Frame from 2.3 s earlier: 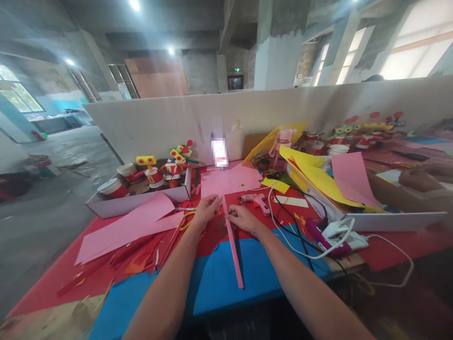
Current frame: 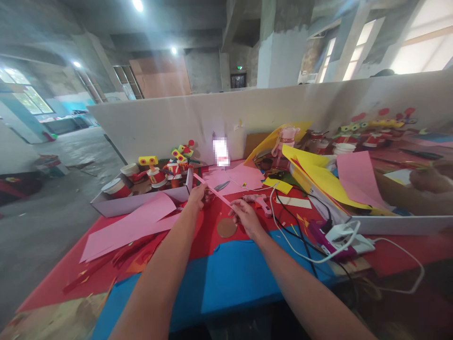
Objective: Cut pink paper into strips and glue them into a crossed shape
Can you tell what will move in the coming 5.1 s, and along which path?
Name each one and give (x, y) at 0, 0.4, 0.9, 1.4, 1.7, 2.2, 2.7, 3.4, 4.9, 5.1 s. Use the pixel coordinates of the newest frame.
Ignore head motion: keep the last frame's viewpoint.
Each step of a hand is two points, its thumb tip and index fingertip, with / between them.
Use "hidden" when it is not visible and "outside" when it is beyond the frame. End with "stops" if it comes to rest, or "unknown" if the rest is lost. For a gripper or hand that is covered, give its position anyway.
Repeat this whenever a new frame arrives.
narrow folded pink paper strip: (215, 193) (209, 190) (194, 196) stops
brown cardboard disc: (226, 228) (226, 228) (226, 228) (226, 228) (226, 228) (226, 228) (226, 228) (227, 227) (223, 211) (224, 212)
left hand: (213, 184)/(210, 190) (212, 192)/(210, 198) (193, 207)/(193, 211) (191, 205)/(193, 207) (191, 210)/(193, 212) (189, 204)/(190, 205) (194, 199)/(196, 201) (218, 214)/(222, 214) (221, 205)/(219, 204) (223, 208)/(221, 207)
right hand: (231, 205)/(231, 205) (227, 208)/(227, 201) (233, 204)/(231, 207) (234, 205)/(232, 209) (234, 205)/(231, 210) (234, 206)/(231, 210) (233, 205)/(230, 209) (234, 206)/(231, 209) (226, 209)/(228, 215) (229, 207)/(232, 217)

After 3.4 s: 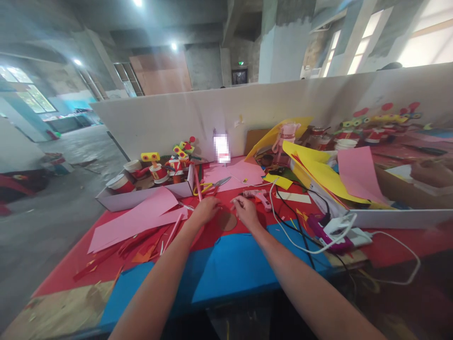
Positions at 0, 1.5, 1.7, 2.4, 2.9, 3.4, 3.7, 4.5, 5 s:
brown cardboard disc: (227, 221) (224, 206) (224, 207) (222, 201) (221, 202) (223, 207) (221, 206) (223, 205) (220, 199)
left hand: (218, 209)/(222, 209) (221, 199)/(219, 199) (223, 203)/(221, 202) (217, 197)/(216, 199) (216, 197)/(216, 199) (220, 200)/(220, 201) (219, 199)/(218, 200) (220, 201)/(219, 202) (220, 201)/(219, 198)

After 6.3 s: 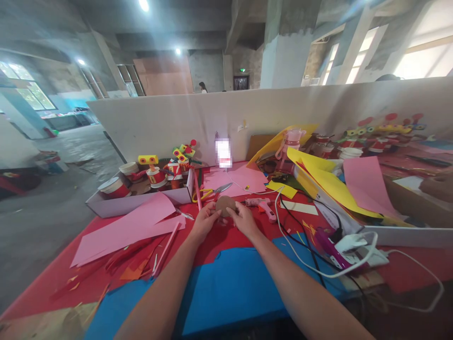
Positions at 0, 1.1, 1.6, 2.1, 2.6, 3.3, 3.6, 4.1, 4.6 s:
brown cardboard disc: (225, 206) (227, 212) (215, 203) (184, 204) hidden hidden hidden (188, 211) (188, 211)
wide pink paper sheet: (127, 227) (127, 227) (127, 227) (127, 227) (127, 227) (127, 227) (127, 227) (124, 230) (139, 209)
left hand: (225, 211)/(222, 209) (228, 214)/(225, 211) (213, 204)/(212, 201) (179, 203)/(179, 197) (192, 200)/(194, 200) (200, 190)/(197, 193) (199, 191)/(196, 193) (165, 228)/(168, 227) (149, 201)/(153, 199)
right hand: (227, 208)/(229, 212) (231, 206)/(231, 210) (225, 210)/(229, 219) (225, 213)/(225, 217) (225, 214)/(224, 218) (225, 215)/(224, 218) (225, 215)/(224, 218) (225, 215)/(224, 219) (239, 213)/(239, 217)

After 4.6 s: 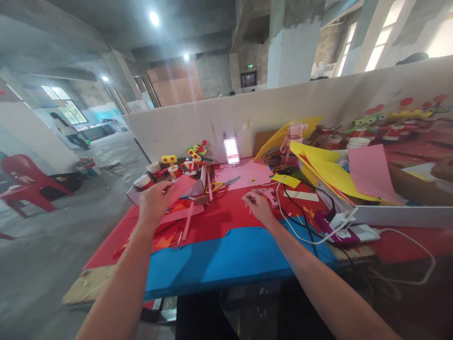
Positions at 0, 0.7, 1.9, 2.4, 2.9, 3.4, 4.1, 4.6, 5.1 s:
wide pink paper sheet: (168, 192) (216, 214) (211, 212) (221, 216) (176, 196) (168, 211) stops
long pink paper strip: hidden (230, 229) (218, 225) (223, 237) (230, 236) (229, 253) (232, 188) (233, 185) (226, 212)
left hand: (174, 188)/(177, 187) (227, 225)/(227, 222) (193, 216)/(200, 209) (204, 215)/(210, 210) (158, 210)/(168, 196) (213, 223)/(226, 212) (264, 257)/(265, 230) (268, 242)/(268, 218) (265, 335)/(274, 324)
right hand: (244, 198)/(244, 202) (249, 227)/(249, 223) (255, 227)/(244, 224) (232, 235)/(230, 235) (243, 237)/(238, 237) (246, 243)/(240, 243) (253, 191)/(250, 192) (252, 186)/(248, 186) (243, 212)/(232, 207)

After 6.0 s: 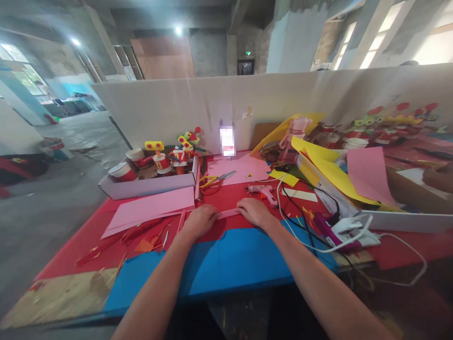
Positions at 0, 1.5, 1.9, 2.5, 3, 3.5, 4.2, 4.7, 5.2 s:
left hand: (218, 213)/(216, 220) (213, 214)/(215, 215) (214, 214)/(215, 215) (214, 214)/(215, 215) (213, 214)/(215, 215) (208, 218)/(209, 221) (208, 219)/(213, 218) (238, 231)/(248, 222) (240, 231)/(248, 223)
right hand: (237, 210)/(238, 212) (236, 209)/(237, 207) (228, 217)/(225, 216) (231, 232)/(228, 214) (235, 231)/(232, 212) (245, 221)/(246, 214) (253, 216)/(255, 217) (253, 216)/(255, 216) (257, 217)/(256, 213)

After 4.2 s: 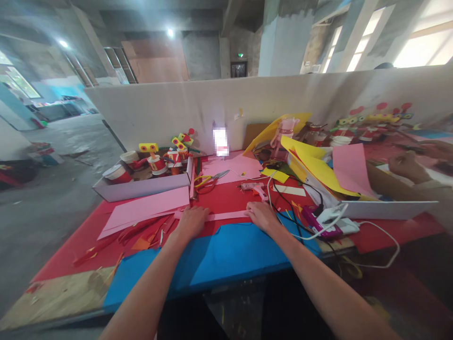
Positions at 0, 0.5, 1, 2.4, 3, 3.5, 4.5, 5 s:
long pink paper strip: (223, 216) (222, 215) (222, 215) (214, 220) (213, 220) (214, 220) (214, 220) (222, 219)
left hand: (202, 216)/(208, 215) (232, 226)/(240, 218) (233, 226)/(241, 218) (201, 223)/(203, 226) (193, 221)/(190, 226) (192, 221)/(187, 227) (191, 218)/(191, 224) (213, 220)/(213, 207)
right hand: (246, 212)/(248, 213) (245, 212)/(247, 212) (249, 212)/(249, 208) (212, 222)/(212, 221) (214, 220)/(216, 221) (214, 219)/(218, 219) (216, 217)/(214, 215) (217, 241)/(215, 222)

